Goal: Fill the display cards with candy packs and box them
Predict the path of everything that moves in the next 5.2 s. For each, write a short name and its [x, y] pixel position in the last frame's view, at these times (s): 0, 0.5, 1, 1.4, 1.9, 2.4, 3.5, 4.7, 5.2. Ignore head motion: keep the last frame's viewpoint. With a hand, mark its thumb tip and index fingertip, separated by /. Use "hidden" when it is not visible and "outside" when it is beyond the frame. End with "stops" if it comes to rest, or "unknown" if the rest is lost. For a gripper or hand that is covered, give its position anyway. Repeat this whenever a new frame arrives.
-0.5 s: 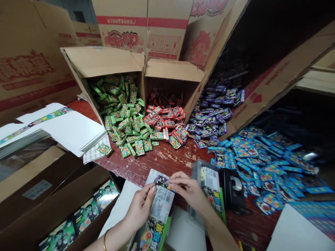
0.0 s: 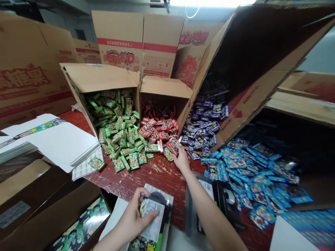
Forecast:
green and black candy display card: [148, 227] [143, 238] [141, 250] [138, 236] [133, 234] [140, 244] [139, 247] outside [135, 248]
red candy pack: [174, 146] [174, 178] [156, 202] hidden hidden hidden hidden hidden hidden
green candy pack: [134, 160] [134, 160] [134, 160] [134, 160] [137, 160] [154, 193] [150, 202] [149, 210] hidden
left hand: [154, 211]/[147, 197] [154, 211]/[145, 193] [154, 216]/[144, 200] [147, 208]/[139, 194] [140, 207]/[129, 189] [152, 215]/[141, 198] [150, 217]/[143, 193] [149, 215]/[145, 207] [142, 206]/[138, 190]
right hand: [173, 154]/[176, 147] [181, 171]/[180, 164] [146, 194]/[146, 191] [148, 200]/[149, 201] [140, 163]/[146, 162] [142, 184]/[143, 183] [161, 215]/[168, 205] [157, 218]/[163, 210] [149, 208]/[147, 201]

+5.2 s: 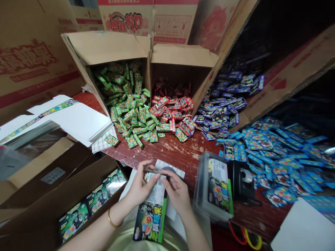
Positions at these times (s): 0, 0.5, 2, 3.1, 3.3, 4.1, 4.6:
green and black candy display card: [152, 208] [152, 214] [159, 207] [158, 210] [158, 211] [164, 184] [161, 218]
left hand: [157, 177]/[152, 163] [157, 179]/[154, 178] [171, 176]/[168, 175] [174, 187]/[164, 177] [172, 185]/[164, 173] [153, 169]/[143, 156] [168, 200]/[160, 173]
right hand: [164, 179]/[161, 174] [162, 181]/[163, 182] [183, 175]/[185, 176] [170, 177]/[176, 161] [170, 176]/[170, 167] [172, 215]/[183, 189] [181, 197]/[201, 187]

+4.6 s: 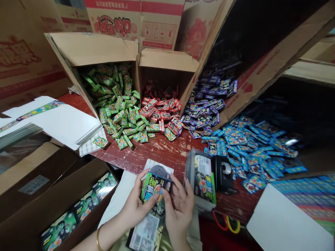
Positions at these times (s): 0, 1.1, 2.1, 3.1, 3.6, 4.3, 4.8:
green and black candy display card: [150, 213] [150, 220] [153, 221] outside outside hidden hidden
left hand: [156, 195]/[149, 171] [152, 174]/[156, 180] [167, 190]/[158, 181] unknown
right hand: [168, 191]/[186, 179] [166, 181]/[172, 169] [164, 182]/[164, 175] outside outside [210, 166]/[207, 160] unknown

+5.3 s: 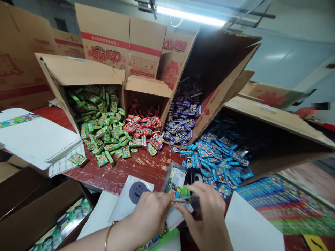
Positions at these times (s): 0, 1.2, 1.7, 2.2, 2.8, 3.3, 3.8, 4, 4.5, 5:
green and black candy display card: [166, 220] [151, 207] [153, 200] [144, 200] [135, 230] [132, 232] [136, 222] [134, 215] [137, 194] [131, 199]
blue candy pack: hidden hidden hidden [190, 145] [160, 185] [157, 187] [151, 181] hidden hidden hidden
purple candy pack: hidden hidden hidden hidden hidden hidden hidden hidden [175, 148] [164, 157]
left hand: [170, 205]/[174, 206] [159, 180]/[155, 192] [149, 177]/[150, 184] [143, 180]/[148, 187] [140, 190]/[143, 200] [140, 194]/[140, 209] [140, 191]/[142, 201] [136, 186]/[140, 191] [131, 177]/[136, 182] [128, 176]/[134, 180]
right hand: [180, 202]/[183, 198] [152, 228]/[155, 236] [166, 187]/[158, 182] [186, 148]/[186, 145] [156, 174]/[155, 173] [154, 176]/[153, 176] [149, 189]/[148, 180] [159, 165]/[159, 167] [170, 150]/[176, 147] [161, 156]/[166, 150]

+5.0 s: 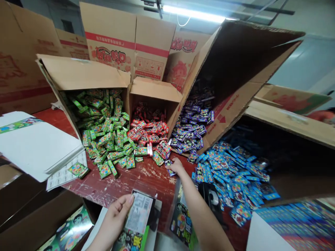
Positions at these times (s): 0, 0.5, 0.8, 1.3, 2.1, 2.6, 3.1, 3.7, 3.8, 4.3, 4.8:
green and black candy display card: [136, 224] outside outside [124, 247] [120, 247] [119, 237] [120, 243] outside outside outside outside
purple candy pack: [171, 167] [151, 198] [148, 210] [134, 203] [130, 204] hidden hidden hidden hidden hidden hidden
red candy pack: hidden hidden hidden [159, 151] [159, 151] [161, 149] [157, 178] [131, 205] [129, 210] hidden hidden
green candy pack: [158, 159] [158, 159] [158, 159] [158, 159] [158, 159] [158, 159] [158, 159] [158, 159] [158, 159] [158, 164] [160, 179]
left hand: [133, 197]/[139, 199] [137, 209]/[143, 211] [138, 215]/[143, 220] [124, 209]/[130, 209] [128, 209]/[122, 202] [127, 207]/[119, 196] [130, 206]/[121, 192] [133, 221]/[122, 206] [133, 222]/[122, 203] [134, 217]/[124, 210] [136, 203]/[125, 191]
right hand: [168, 166]/[173, 159] [151, 189]/[150, 183] [144, 197]/[145, 203] [136, 202]/[139, 206] [136, 223]/[144, 206] [159, 152]/[163, 150] [161, 180]/[162, 171] [140, 204]/[137, 191] [139, 209]/[135, 204] [159, 168]/[165, 167] [165, 173]/[166, 173]

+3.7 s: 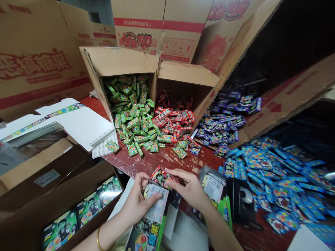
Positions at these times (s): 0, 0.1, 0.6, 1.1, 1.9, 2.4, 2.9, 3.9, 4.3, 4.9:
green and black candy display card: [149, 220] [151, 220] [150, 220] [150, 213] [155, 226] [148, 226] [149, 229] [147, 235] [149, 227] [147, 224]
green candy pack: [180, 151] [180, 151] [182, 152] [186, 164] [169, 183] [160, 190] [161, 194] hidden hidden hidden
left hand: [160, 193]/[150, 180] [161, 194]/[150, 177] [161, 190]/[152, 183] [162, 180]/[152, 169] [168, 196]/[156, 180] [161, 194]/[155, 186] [162, 198]/[158, 186] [155, 191]/[156, 198] [161, 186]/[160, 188] [159, 188]/[157, 187]
right hand: [166, 181]/[163, 171] [166, 185]/[162, 181] [183, 156]/[189, 156] [192, 158]/[193, 160] [164, 178]/[163, 168] [168, 198]/[171, 190] [169, 201]/[173, 193] [166, 199]/[164, 199] [176, 178]/[175, 177] [173, 174]/[174, 166]

